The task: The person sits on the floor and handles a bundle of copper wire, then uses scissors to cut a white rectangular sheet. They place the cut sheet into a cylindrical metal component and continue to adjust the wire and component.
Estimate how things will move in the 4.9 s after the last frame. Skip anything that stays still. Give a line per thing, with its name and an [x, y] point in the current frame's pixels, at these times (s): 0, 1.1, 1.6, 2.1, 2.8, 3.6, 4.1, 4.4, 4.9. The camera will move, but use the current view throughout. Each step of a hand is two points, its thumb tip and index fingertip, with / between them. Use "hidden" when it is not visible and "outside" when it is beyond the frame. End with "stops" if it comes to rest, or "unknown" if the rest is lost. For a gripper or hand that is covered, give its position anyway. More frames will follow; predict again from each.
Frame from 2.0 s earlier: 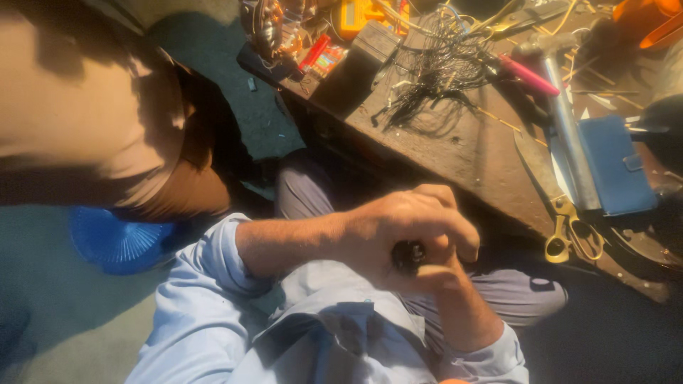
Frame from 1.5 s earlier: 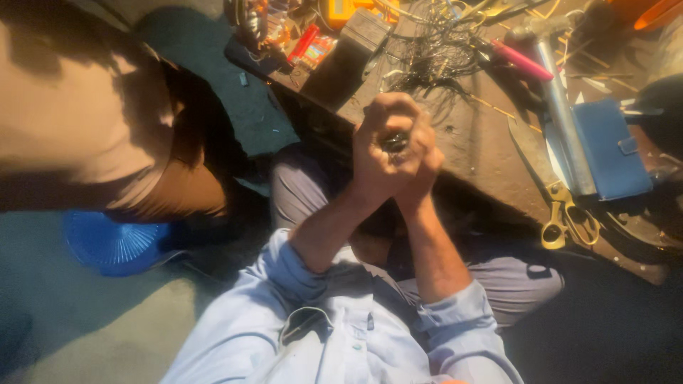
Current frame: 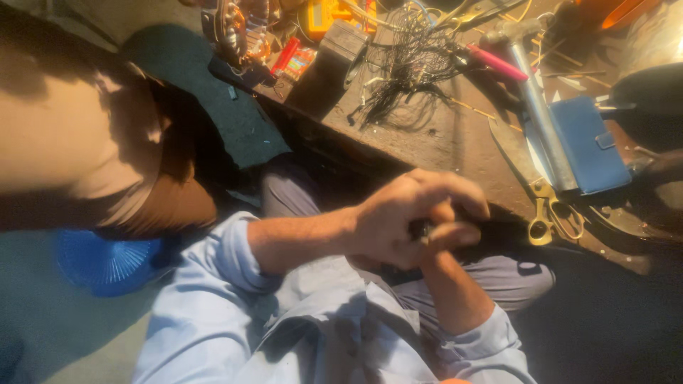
dark copper wire bundle: [420, 229] [411, 273] [412, 231] [430, 141] [486, 141] [479, 138] stops
copper wire bundle with white lead: [408, 59] [408, 59] [408, 59] [408, 59] [444, 56] [434, 90] [409, 91] [411, 128] [405, 177]
left hand: [468, 235]/[475, 204] [405, 321]/[460, 324] [450, 240]/[452, 220] [455, 131]/[458, 100] [433, 63]/[438, 8] [422, 114]/[404, 72] [430, 197]/[453, 117] [399, 185]/[445, 80] [393, 226]/[441, 179]
right hand: [397, 200]/[391, 191] [379, 282]/[371, 241] [374, 235]/[377, 211] [414, 163]/[422, 153] [460, 156]/[510, 127] [430, 130]/[446, 106] [431, 112]/[436, 86] [416, 143]/[419, 127] [407, 152]/[420, 143]

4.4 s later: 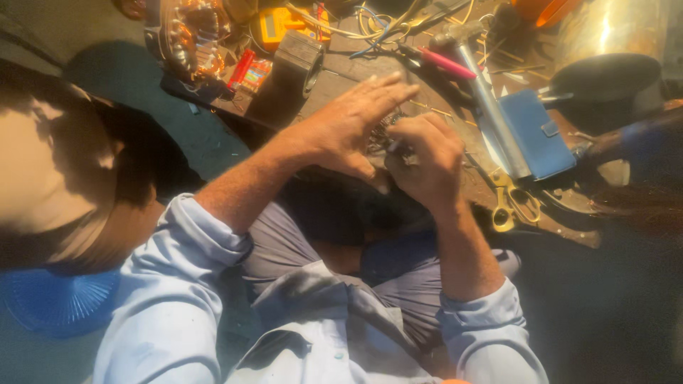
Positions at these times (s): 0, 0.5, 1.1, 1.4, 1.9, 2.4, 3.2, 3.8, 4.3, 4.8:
copper wire bundle with white lead: [386, 133] [385, 179] [385, 133] [424, 126] [405, 132] [424, 122] [395, 115] [396, 134] [396, 152] [381, 160]
left hand: [381, 191]/[415, 84] [381, 234]/[422, 181] [401, 155]/[397, 120] [412, 150]/[404, 115] [404, 145]/[394, 117] [417, 135]/[401, 97] [398, 129]/[387, 119] [398, 125]/[389, 129] [398, 145]/[390, 142] [372, 150]/[363, 138]
right hand: [393, 148]/[396, 133] [388, 160]/[402, 150] [440, 153]/[490, 93] [392, 136]/[444, 90] [373, 142]/[419, 102] [410, 113]/[436, 101] [387, 105]/[412, 86] [423, 94]/[420, 102] [389, 129]/[393, 128] [382, 207]/[379, 152]

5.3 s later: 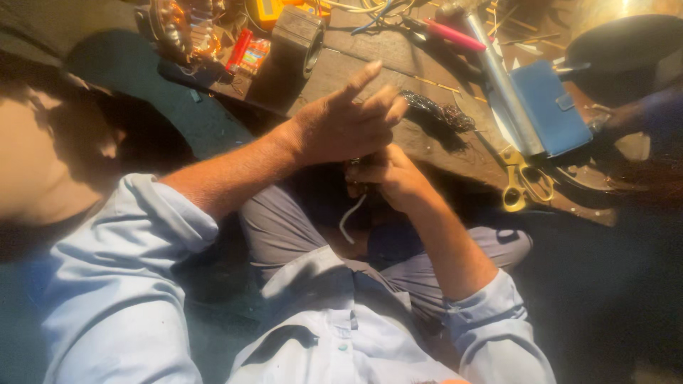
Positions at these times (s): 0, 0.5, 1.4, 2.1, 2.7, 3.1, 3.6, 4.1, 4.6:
copper wire bundle with white lead: [361, 160] [388, 197] [398, 176] [391, 124] [387, 201] [393, 179] [384, 128] [385, 120] [382, 110]
left hand: [381, 131]/[386, 120] [353, 235]/[452, 188] [427, 211]/[443, 182] [404, 105]/[413, 75] [419, 215]/[426, 199] [421, 174]/[412, 164] [392, 71]/[389, 86] [364, 62]/[379, 69] [354, 65]/[368, 48]
right hand: [355, 174]/[350, 162] [356, 210]/[352, 196] [359, 213]/[346, 187] [359, 148]/[377, 115] [351, 219]/[350, 174] [363, 191]/[379, 164] [363, 147]/[381, 122] [374, 149]/[381, 132] [385, 138]/[407, 114]

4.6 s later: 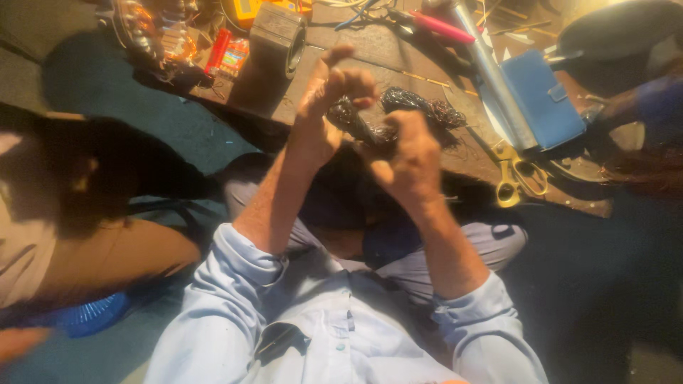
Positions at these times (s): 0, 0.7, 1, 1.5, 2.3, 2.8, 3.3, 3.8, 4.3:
copper wire bundle with white lead: [357, 123] [424, 87] stops
brass-handled scissors: [504, 153] [504, 153] [504, 153] [504, 153] [504, 153] [523, 157] [502, 167] [502, 166] [482, 135]
white rectangular sheet: [493, 117] [493, 117] [493, 117] [493, 117] [493, 117] [493, 117] [493, 117] [493, 117] [506, 128]
left hand: [327, 74]/[343, 52] [354, 116]/[338, 55] [412, 121]/[396, 51] [287, 103]/[352, 74] [389, 100]/[423, 65] [417, 156]/[417, 134] [454, 206]/[464, 185] [476, 219]/[508, 200] [458, 177]/[485, 154]
right hand: [367, 147]/[388, 121] [463, 103]/[457, 64] [531, 124]/[475, 73] [408, 118]/[413, 63] [421, 134]/[432, 88] [545, 155]/[553, 150] [522, 162]/[545, 144] [518, 154]/[534, 144] [508, 168]/[519, 153]

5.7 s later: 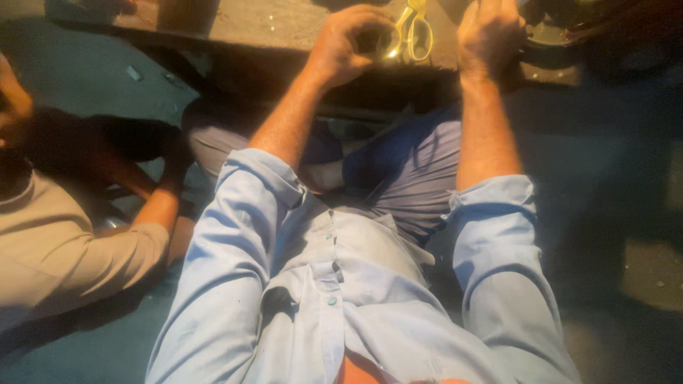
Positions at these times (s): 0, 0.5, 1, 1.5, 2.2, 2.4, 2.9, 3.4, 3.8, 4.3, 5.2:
brass-handled scissors: [412, 11] [413, 10] [418, 3] outside stops
white rectangular sheet: hidden outside [471, 11] [335, 12] outside outside [325, 54] [312, 51] [286, 16] outside outside
left hand: [391, 56]/[394, 28] [393, 62]/[388, 42] [380, 57]/[381, 36] outside outside [271, 2]/outside [266, 49]/[261, 27] [269, 36]/[265, 23] [260, 6]/outside outside outside
right hand: outside [476, 12]/outside [499, 31]/[507, 24] [390, 54]/[398, 43] [449, 6]/outside [447, 35]/[449, 18] [382, 84]/[378, 78] [297, 77]/[306, 5] [282, 37]/outside outside outside

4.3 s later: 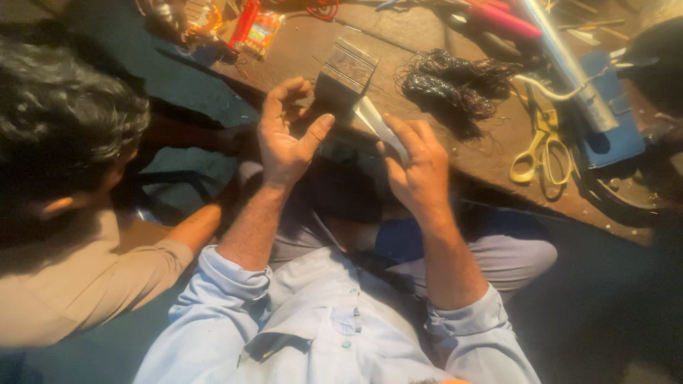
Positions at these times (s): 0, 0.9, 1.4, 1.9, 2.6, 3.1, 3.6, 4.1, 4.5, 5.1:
white rectangular sheet: [384, 130] [440, 165] [375, 114] [371, 115] [457, 104] [434, 95] [433, 90] [439, 98] [440, 104] [393, 108]
cylindrical metal stator core: [346, 77] [342, 76] [344, 74] [342, 77] [373, 79] [382, 73] [380, 71] [381, 74] [381, 72] [375, 79]
left hand: [328, 118]/[304, 86] [340, 124]/[321, 66] [341, 117]/[316, 73] [330, 113]/[318, 80] [323, 115]/[303, 71] [316, 95]/[307, 46] [311, 91]/[304, 29] [311, 83]/[318, 33] [316, 84]/[320, 32] [311, 101]/[312, 41]
right hand: [380, 147]/[385, 118] [375, 121]/[369, 106] [382, 129]/[383, 123] [377, 129]/[376, 123] [382, 107]/[386, 102] [374, 102]/[369, 95] [374, 99]/[372, 96] [374, 103]/[374, 103] [374, 103]/[379, 107] [395, 122]/[401, 116]

